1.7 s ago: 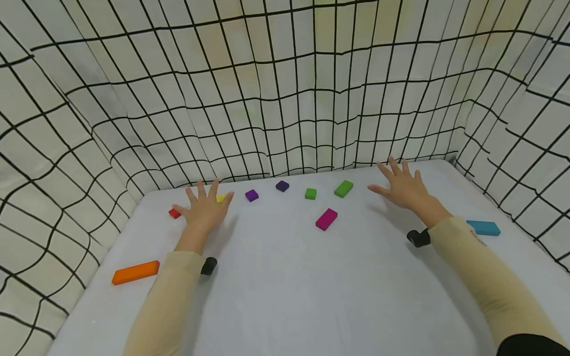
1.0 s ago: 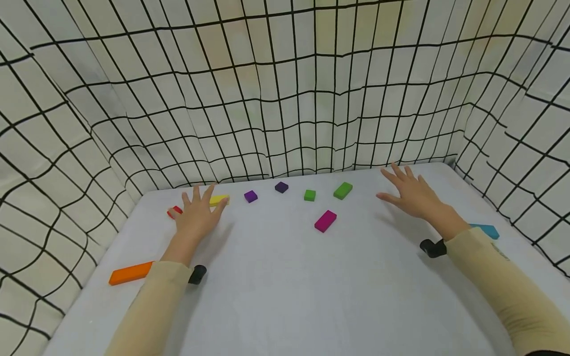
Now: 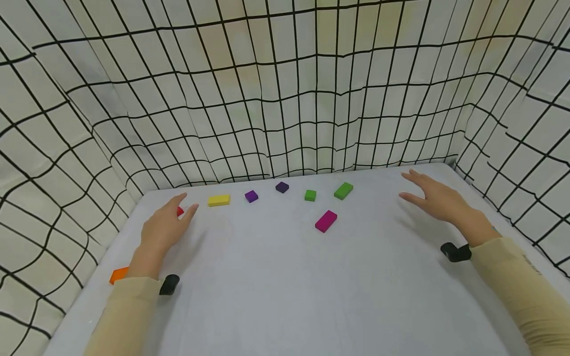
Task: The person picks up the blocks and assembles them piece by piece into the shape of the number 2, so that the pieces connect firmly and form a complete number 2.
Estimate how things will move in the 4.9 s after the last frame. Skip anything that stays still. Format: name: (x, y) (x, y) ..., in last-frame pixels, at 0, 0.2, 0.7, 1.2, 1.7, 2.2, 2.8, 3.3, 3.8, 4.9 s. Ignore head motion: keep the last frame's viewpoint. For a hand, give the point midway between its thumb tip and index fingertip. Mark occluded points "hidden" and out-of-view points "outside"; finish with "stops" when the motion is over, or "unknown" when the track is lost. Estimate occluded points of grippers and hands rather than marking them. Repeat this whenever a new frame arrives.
long orange block: (124, 274) (124, 274) (124, 274) (124, 274) (124, 274) (124, 274) (136, 272) (136, 272) (138, 270) (165, 245)
blue block: (482, 232) (482, 232) (482, 232) (482, 232) (482, 232) (482, 232) (482, 232) (483, 232) (482, 233) (467, 226)
left hand: (183, 200) (177, 203) (164, 212) (157, 225) (146, 248) (143, 258) (141, 268) (137, 268) (138, 265) (166, 243)
right hand: (389, 185) (394, 186) (409, 190) (420, 199) (434, 211) (447, 219) (459, 232) (460, 232) (460, 232) (444, 223)

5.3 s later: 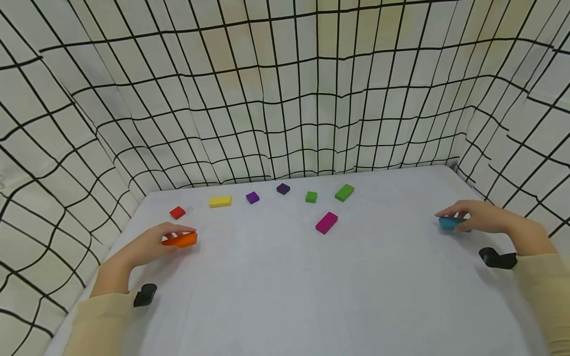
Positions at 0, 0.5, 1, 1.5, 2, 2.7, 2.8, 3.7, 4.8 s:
long orange block: (177, 241) (188, 239) (197, 237) (204, 237) (216, 238) (226, 237) (229, 238) (243, 248) (266, 258)
blue block: (454, 224) (443, 223) (432, 224) (421, 226) (406, 230) (393, 234) (391, 235) (381, 244) (364, 255)
left hand: (177, 240) (187, 237) (197, 235) (205, 236) (214, 237) (224, 237) (226, 237) (240, 248) (261, 259)
right hand: (432, 223) (421, 223) (409, 224) (397, 227) (383, 232) (370, 237) (369, 238) (360, 247) (344, 257)

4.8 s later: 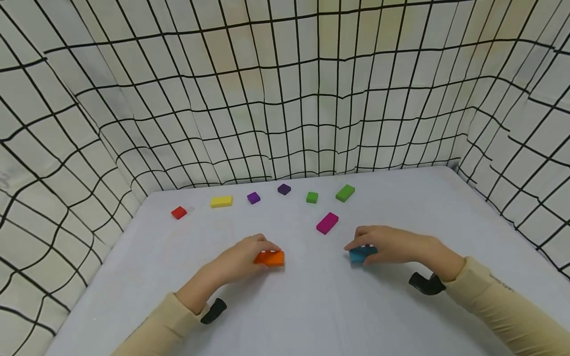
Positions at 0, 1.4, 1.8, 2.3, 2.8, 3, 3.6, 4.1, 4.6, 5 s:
long orange block: (267, 258) (292, 278) (295, 279) stops
blue block: (364, 255) (348, 272) (345, 275) (343, 275) (340, 276) (341, 275) (341, 275) (339, 274) stops
left hand: (262, 259) (287, 280) (290, 280) (293, 279) (292, 280) (290, 281) (276, 282) stops
right hand: (344, 257) (327, 276) (323, 279) (320, 277) (319, 278) (322, 278) (333, 275) (330, 274) stops

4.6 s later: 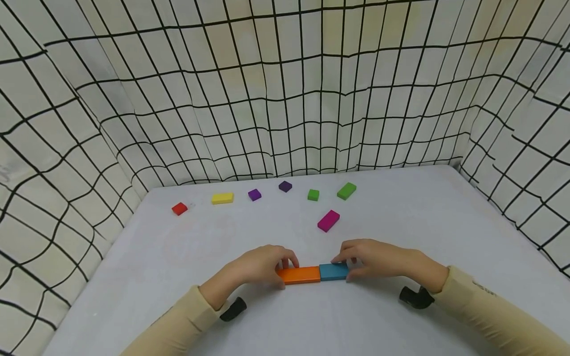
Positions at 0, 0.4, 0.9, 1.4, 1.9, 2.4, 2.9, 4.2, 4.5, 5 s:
left hand: (281, 278) (281, 278) (281, 278) (281, 278) (281, 277) (280, 264) (280, 252) (301, 214) (306, 214) (311, 217)

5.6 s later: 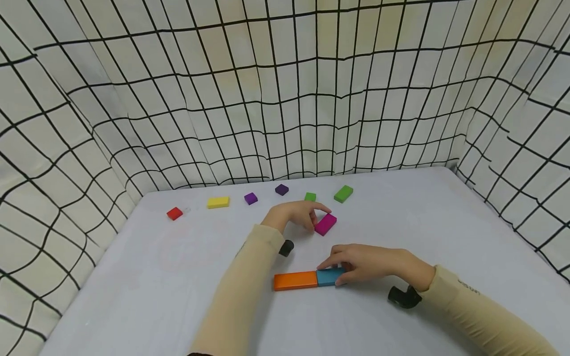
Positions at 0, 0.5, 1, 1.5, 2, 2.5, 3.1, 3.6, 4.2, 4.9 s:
magenta block: (325, 224) (323, 226) (313, 224) (302, 222) (298, 227) (297, 230) (296, 241) (293, 246) (290, 253) (290, 257)
left hand: (311, 222) (309, 225) (299, 223) (289, 222) (285, 226) (283, 230) (283, 240) (280, 244) (277, 251) (276, 256)

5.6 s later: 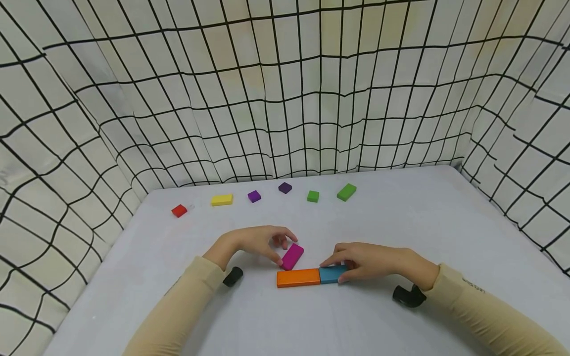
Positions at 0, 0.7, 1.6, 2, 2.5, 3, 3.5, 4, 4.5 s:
left hand: (279, 253) (280, 254) (280, 253) (281, 253) (278, 254) (276, 253) (277, 253) (276, 249) (268, 249)

